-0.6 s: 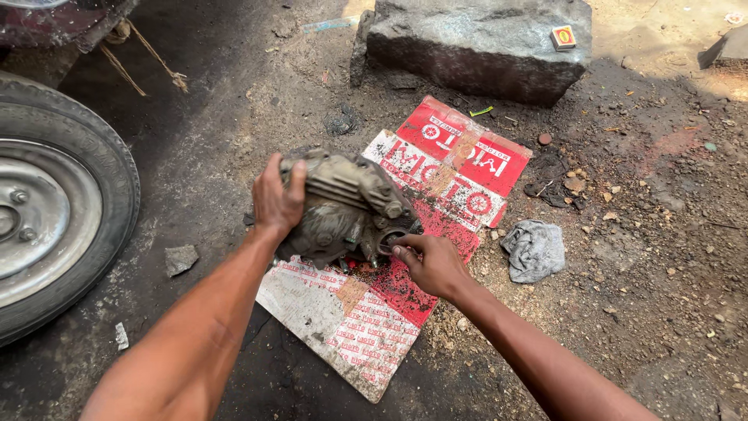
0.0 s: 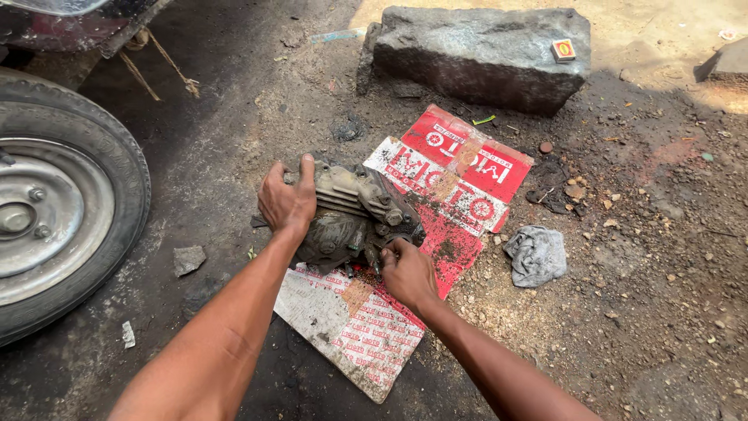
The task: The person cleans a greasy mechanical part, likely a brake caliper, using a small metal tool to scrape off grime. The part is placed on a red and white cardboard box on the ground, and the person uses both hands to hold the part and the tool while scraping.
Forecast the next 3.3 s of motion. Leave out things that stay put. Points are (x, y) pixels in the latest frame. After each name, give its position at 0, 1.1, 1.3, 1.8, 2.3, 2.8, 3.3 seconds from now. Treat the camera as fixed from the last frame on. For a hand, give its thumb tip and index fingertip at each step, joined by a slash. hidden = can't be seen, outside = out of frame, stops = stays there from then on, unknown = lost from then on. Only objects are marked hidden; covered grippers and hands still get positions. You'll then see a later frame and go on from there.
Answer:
greasy metal mechanical part: (342, 218) (341, 217) (338, 214) (337, 217) (342, 217) (343, 217) (355, 164)
small metal scraping tool: hidden hidden hidden hidden (424, 232) (419, 221) (498, 224)
left hand: (309, 157)/(292, 176) (307, 161)/(297, 184) (301, 159)/(292, 187) (303, 161)/(296, 186) (318, 159)/(299, 174) (324, 160)/(303, 177) (432, 121)/(386, 126)
right hand: (387, 252)/(387, 257) (375, 243)/(372, 247) (374, 248)/(372, 253) (380, 238)/(380, 238) (428, 235)/(433, 242) (422, 224)/(424, 220) (504, 227)/(510, 232)

